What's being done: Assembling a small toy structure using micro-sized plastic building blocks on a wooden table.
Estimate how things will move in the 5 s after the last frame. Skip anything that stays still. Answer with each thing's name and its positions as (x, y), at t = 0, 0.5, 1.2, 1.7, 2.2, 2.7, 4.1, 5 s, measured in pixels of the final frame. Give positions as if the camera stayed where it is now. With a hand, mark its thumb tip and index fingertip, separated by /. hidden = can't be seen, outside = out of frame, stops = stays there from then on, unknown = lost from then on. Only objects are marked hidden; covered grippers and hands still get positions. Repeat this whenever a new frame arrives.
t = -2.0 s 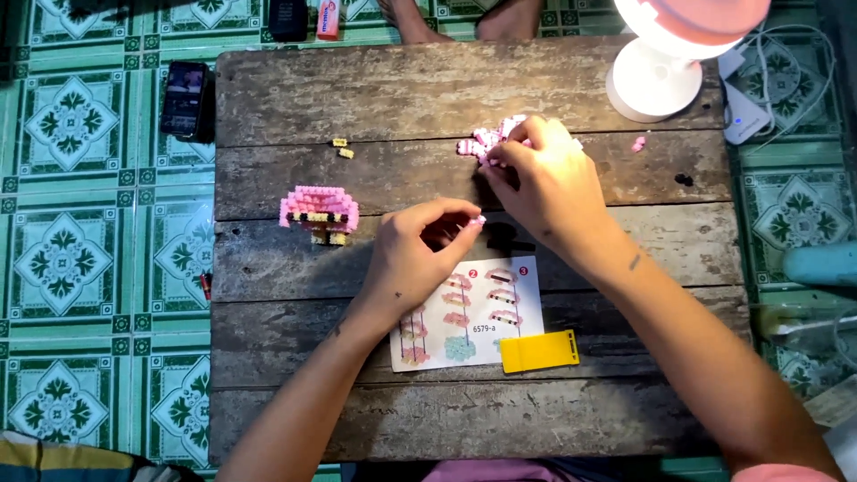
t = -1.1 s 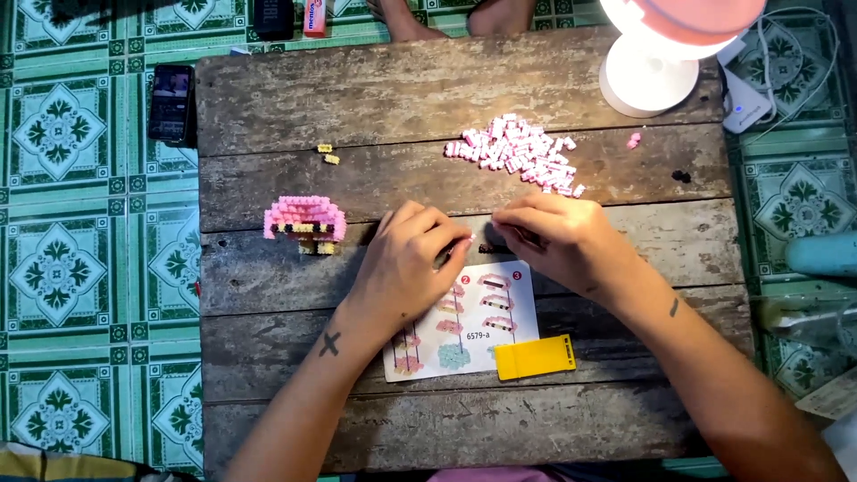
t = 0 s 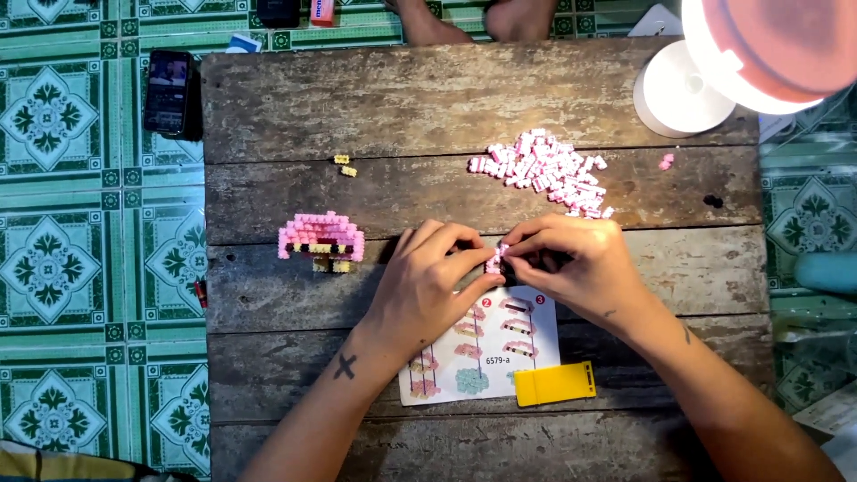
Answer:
small pink brick: hidden hidden hidden hidden hidden (520, 238) (503, 242) (503, 242)
right hand: (510, 252)/(511, 252) (510, 254)/(509, 253) (513, 196)/(515, 190) (509, 182)/(518, 187) (521, 226)/(523, 228) (534, 252)/(527, 245) (530, 235)/(519, 232) (532, 187)/(543, 176)

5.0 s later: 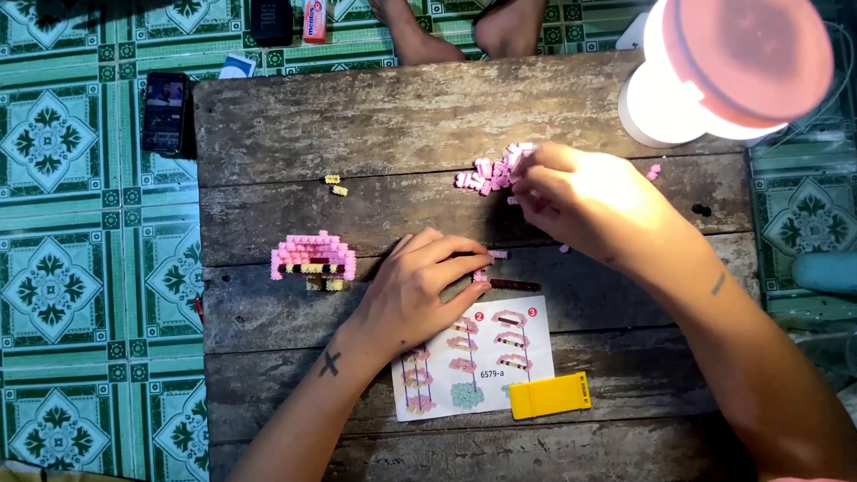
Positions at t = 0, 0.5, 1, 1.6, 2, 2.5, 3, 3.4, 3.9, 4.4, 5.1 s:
pink micro-block strip assembly: (486, 266) (485, 270) (486, 269) (488, 266) (489, 268) (489, 266) (493, 263) (494, 263) (497, 261) stops
left hand: (488, 280)/(488, 264) (486, 286)/(488, 268) (488, 284)/(490, 265) (487, 287)/(490, 267) (486, 287)/(491, 266) (488, 286)/(491, 263) (488, 286)/(491, 263) (488, 287)/(491, 264) (488, 285)/(493, 264) (491, 265)/(499, 251) (519, 256)/(524, 247)
right hand: (525, 201)/(536, 191) (531, 272)/(516, 264) (522, 269)/(514, 264) (517, 272)/(512, 267) (525, 228)/(520, 220) (529, 247)/(522, 239) (529, 267)/(522, 263) (527, 270)/(519, 265) (536, 240)/(529, 236) (536, 213)/(527, 211) (546, 251)/(535, 236)

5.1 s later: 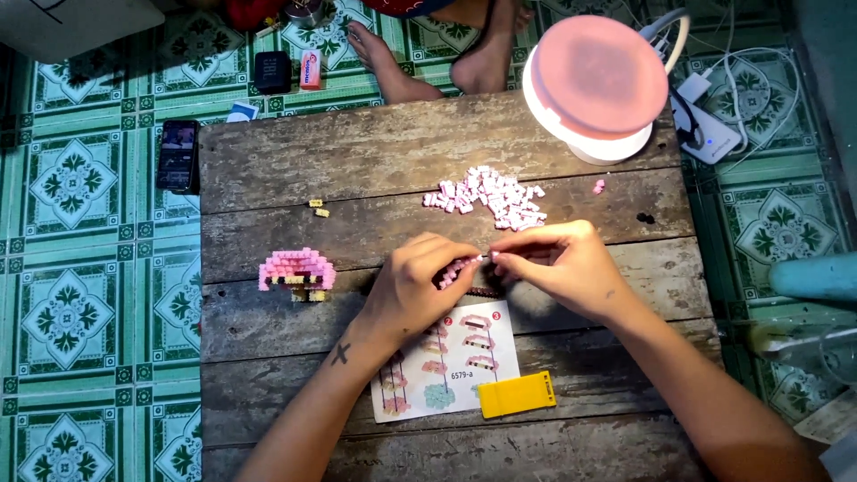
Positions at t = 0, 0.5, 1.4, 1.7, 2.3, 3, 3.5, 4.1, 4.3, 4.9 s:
pink micro-block strip assembly: (461, 266) (460, 268) (445, 267) (433, 254) (434, 272) (439, 256) (443, 265) (445, 272) (447, 269) (453, 260)
left hand: (476, 264)/(480, 257) (475, 265)/(482, 254) (467, 262)/(473, 251) (451, 251)/(453, 238) (457, 267)/(453, 266) (461, 253)/(459, 250) (464, 267)/(468, 259) (463, 271)/(469, 259) (468, 268)/(473, 255) (467, 276)/(467, 242)
right hand: (500, 259)/(490, 246) (489, 268)/(484, 252) (480, 255)/(477, 242) (466, 213)/(464, 212) (473, 268)/(468, 268) (468, 264)/(462, 252) (468, 262)/(465, 256) (480, 272)/(473, 259) (481, 270)/(476, 257) (483, 259)/(484, 250)

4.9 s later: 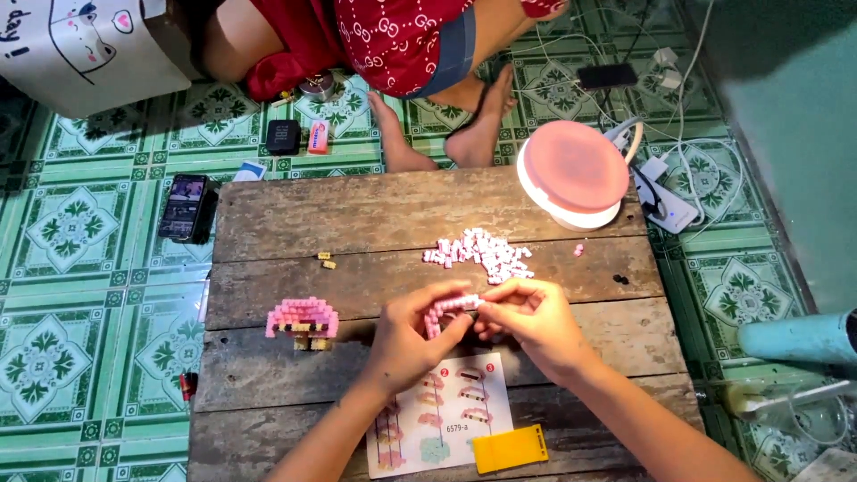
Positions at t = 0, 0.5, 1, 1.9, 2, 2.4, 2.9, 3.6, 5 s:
pink micro-block strip assembly: (453, 307) (462, 286) (462, 287) (453, 304) stops
small pink brick: hidden hidden hidden hidden hidden hidden (452, 287) (470, 308) hidden
left hand: (466, 321)/(467, 289) (432, 293)/(445, 279) (432, 293)/(445, 281) (430, 292)/(436, 290) (430, 281)/(437, 274) (439, 265)/(439, 263) (444, 289)/(451, 276) (468, 316)/(468, 298) (424, 289)/(450, 288)
right hand: (479, 307)/(480, 298) (497, 287)/(490, 286) (496, 287)/(490, 286) (499, 283)/(497, 281) (498, 282)/(495, 278) (502, 276)/(495, 269) (494, 293)/(490, 290) (477, 319)/(477, 320) (487, 302)/(479, 292)

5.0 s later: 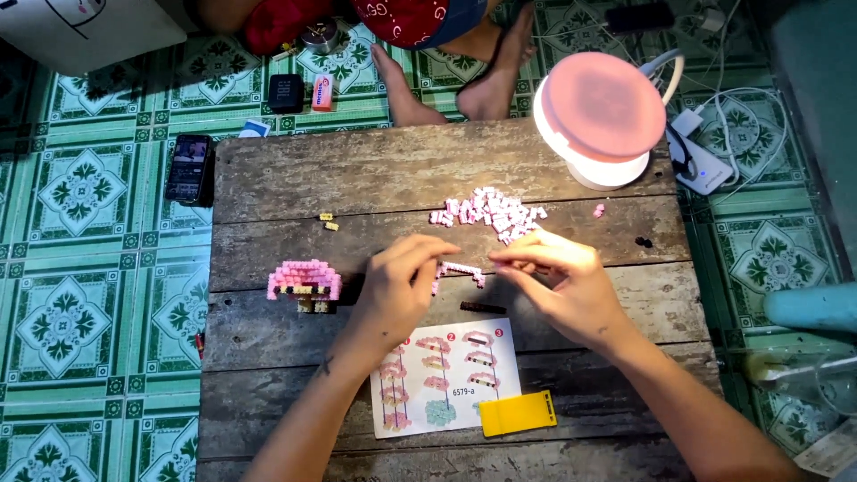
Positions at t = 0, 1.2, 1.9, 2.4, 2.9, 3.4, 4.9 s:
pink micro-block strip assembly: (458, 269) (457, 272) (461, 280) (471, 257) (477, 261) (475, 259) (479, 275)
left hand: (433, 255)/(460, 254) (467, 273)/(470, 259) (474, 278)/(479, 267) (459, 263)/(461, 245) (465, 264)/(463, 257) (466, 263)/(466, 253) (483, 280)/(477, 262)
right hand: (499, 269)/(491, 258) (492, 274)/(487, 258) (490, 275)/(486, 262) (506, 216)/(505, 214) (498, 270)/(491, 262) (490, 276)/(491, 262) (485, 291)/(492, 265)

